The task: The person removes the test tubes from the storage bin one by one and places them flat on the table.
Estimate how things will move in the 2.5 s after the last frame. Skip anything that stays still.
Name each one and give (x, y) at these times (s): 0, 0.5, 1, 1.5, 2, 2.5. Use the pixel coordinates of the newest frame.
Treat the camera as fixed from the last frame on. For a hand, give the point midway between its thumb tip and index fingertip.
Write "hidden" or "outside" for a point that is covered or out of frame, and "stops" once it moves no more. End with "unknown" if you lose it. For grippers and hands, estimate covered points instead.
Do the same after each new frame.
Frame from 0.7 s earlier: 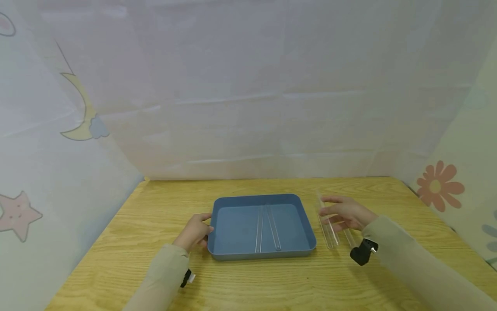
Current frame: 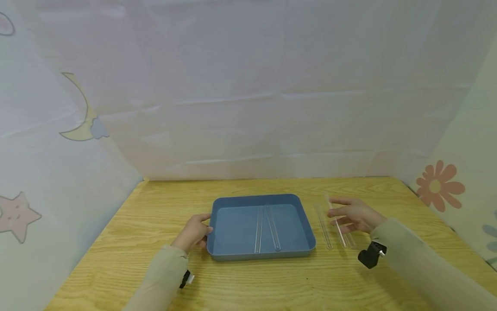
clear glass test tube: (335, 219) (342, 220) (349, 221) (354, 221) (358, 221) (361, 221)
right hand: (337, 207) (343, 206) (349, 208) (355, 209) (359, 209) (362, 210)

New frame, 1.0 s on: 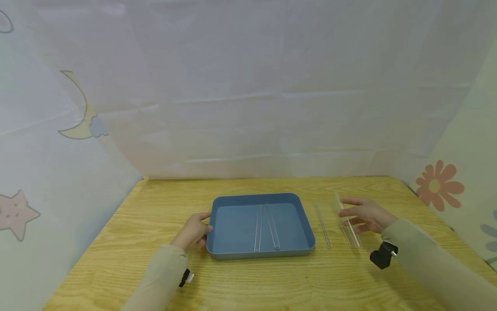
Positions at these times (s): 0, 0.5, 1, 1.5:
clear glass test tube: (348, 220) (353, 221) (357, 220) (361, 221)
right hand: (348, 207) (354, 208) (359, 209) (361, 209)

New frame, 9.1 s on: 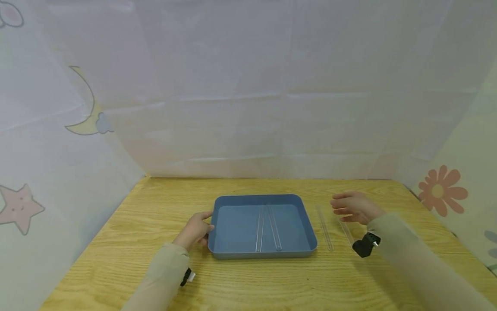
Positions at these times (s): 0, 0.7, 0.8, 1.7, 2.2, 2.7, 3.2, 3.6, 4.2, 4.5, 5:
right hand: (339, 200) (325, 201) (323, 200) (309, 201) (301, 203) (295, 203) (287, 204) (282, 208) (277, 214) (277, 216) (276, 220)

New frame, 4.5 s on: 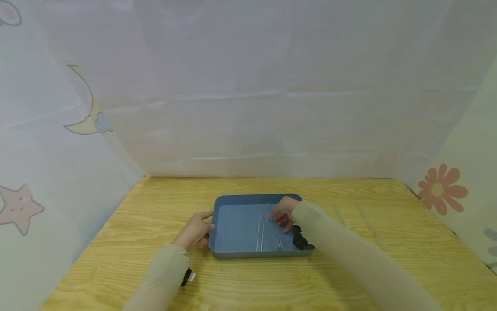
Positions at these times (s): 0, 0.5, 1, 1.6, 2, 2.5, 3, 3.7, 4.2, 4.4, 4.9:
clear glass test tube: (275, 227) (275, 227) (277, 227) (287, 225) (289, 217) (295, 217) (299, 218) (306, 219) (310, 219) (311, 220) (315, 219)
right hand: (277, 215) (276, 219) (278, 216) (287, 212) (289, 207) (293, 205) (297, 205) (304, 204) (308, 205) (310, 206) (314, 206)

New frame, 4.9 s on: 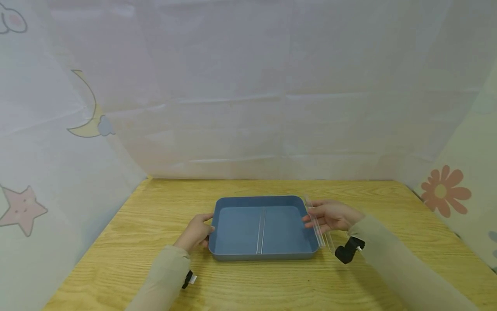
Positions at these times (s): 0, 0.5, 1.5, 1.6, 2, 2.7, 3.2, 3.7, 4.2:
clear glass test tube: (315, 221) (318, 221) (326, 222) (327, 223) (330, 223) (337, 224) (344, 224) (349, 224) (355, 225)
right hand: (314, 207) (317, 207) (323, 208) (324, 208) (328, 209) (335, 209) (341, 210) (347, 209) (352, 208)

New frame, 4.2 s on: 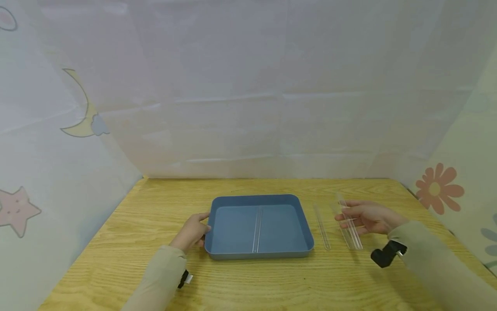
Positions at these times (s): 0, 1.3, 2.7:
clear glass test tube: (350, 223) (374, 224) (385, 226)
right hand: (348, 207) (368, 211) (385, 212)

